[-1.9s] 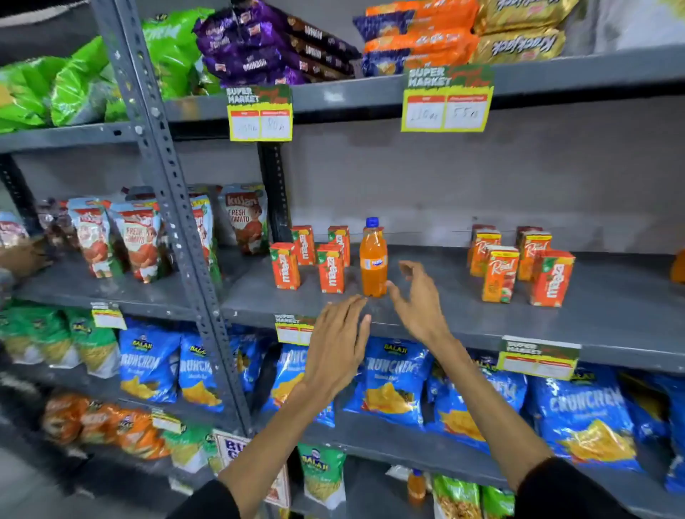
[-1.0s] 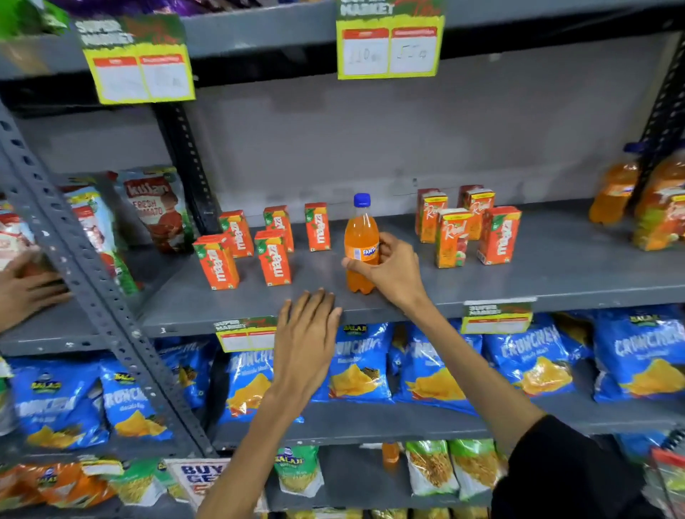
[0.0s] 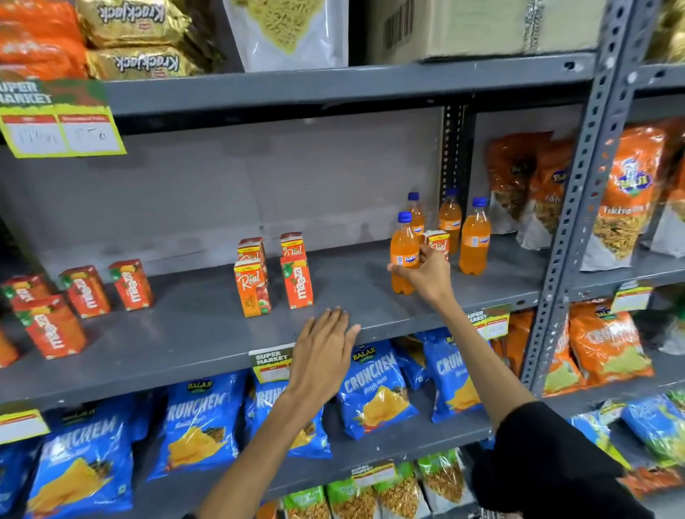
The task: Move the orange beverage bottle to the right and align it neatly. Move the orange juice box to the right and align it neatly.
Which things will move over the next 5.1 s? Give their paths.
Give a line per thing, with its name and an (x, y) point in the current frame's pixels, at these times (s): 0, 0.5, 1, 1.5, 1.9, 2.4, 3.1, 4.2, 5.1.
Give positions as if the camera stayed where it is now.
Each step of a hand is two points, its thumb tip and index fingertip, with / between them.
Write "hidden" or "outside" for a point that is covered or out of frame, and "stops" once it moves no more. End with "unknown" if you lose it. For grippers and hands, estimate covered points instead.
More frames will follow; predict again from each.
orange Maaza juice box: (298, 281) (298, 281) (298, 281) (299, 281) (258, 297) (138, 307) (115, 314) stops
orange Real juice box: (437, 245) (437, 245) (437, 245) (437, 245) (437, 245) hidden hidden (435, 250) (329, 281)
left hand: (354, 327)/(344, 314) (353, 326)/(340, 313) (306, 342)/(296, 327) (295, 344)/(281, 322) (230, 365)/(215, 344) (122, 387)/(116, 361) (121, 389)/(114, 363) (366, 327)/(347, 309) (290, 341)/(279, 326)
right hand: (388, 266)/(402, 253) (398, 273)/(417, 249) (319, 295)/(332, 274) (306, 293)/(313, 276) (265, 310)/(269, 288) (140, 322)/(153, 301) (127, 330)/(144, 297) (420, 268)/(439, 256) (311, 297)/(335, 286)

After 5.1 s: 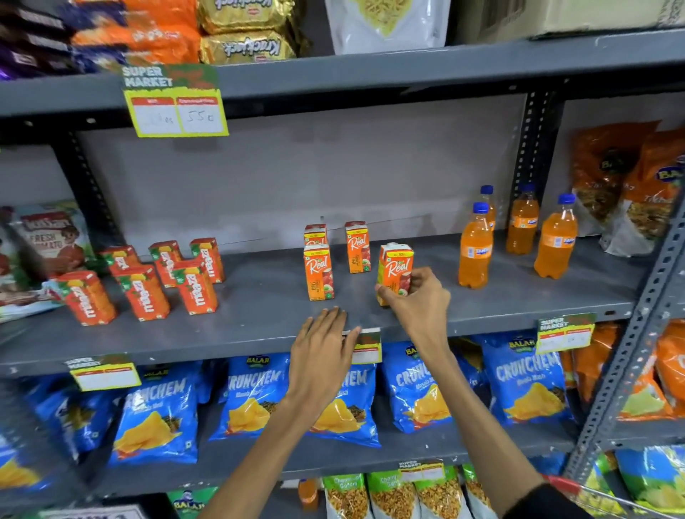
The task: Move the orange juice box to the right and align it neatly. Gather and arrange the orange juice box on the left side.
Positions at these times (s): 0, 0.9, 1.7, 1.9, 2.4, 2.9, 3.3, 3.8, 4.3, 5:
orange Real juice box: (395, 273) (362, 268) (353, 269) (353, 269) (353, 269) (353, 269) (353, 269) (362, 266) stops
left hand: (355, 329)/(343, 313) (345, 328)/(327, 305) (149, 308)/(108, 297) (157, 310)/(121, 298) (149, 310)/(120, 299) (151, 311)/(124, 301) (173, 308)/(142, 290) (336, 291)/(306, 279) (330, 294)/(301, 282) (336, 286)/(295, 269)
right hand: (377, 287)/(403, 278) (342, 285)/(377, 269) (171, 308)/(216, 288) (175, 309)/(213, 292) (167, 308)/(207, 293) (164, 309)/(206, 292) (205, 301)/(235, 289) (357, 290)/(387, 275) (347, 291)/(374, 277) (352, 289)/(382, 271)

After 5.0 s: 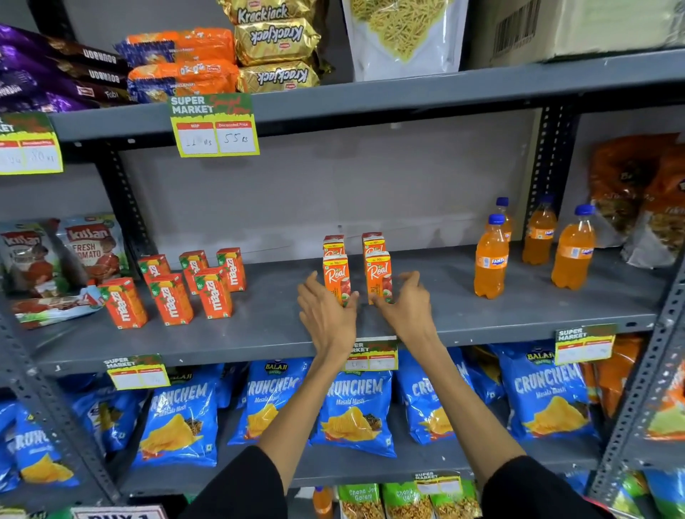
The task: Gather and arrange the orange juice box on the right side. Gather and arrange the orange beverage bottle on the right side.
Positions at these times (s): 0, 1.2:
orange Fanta bottle: (491, 259) (527, 250)
left hand: (355, 294)/(317, 277) (545, 279)/(512, 261)
right hand: (371, 297)/(400, 280) (557, 279)/(583, 267)

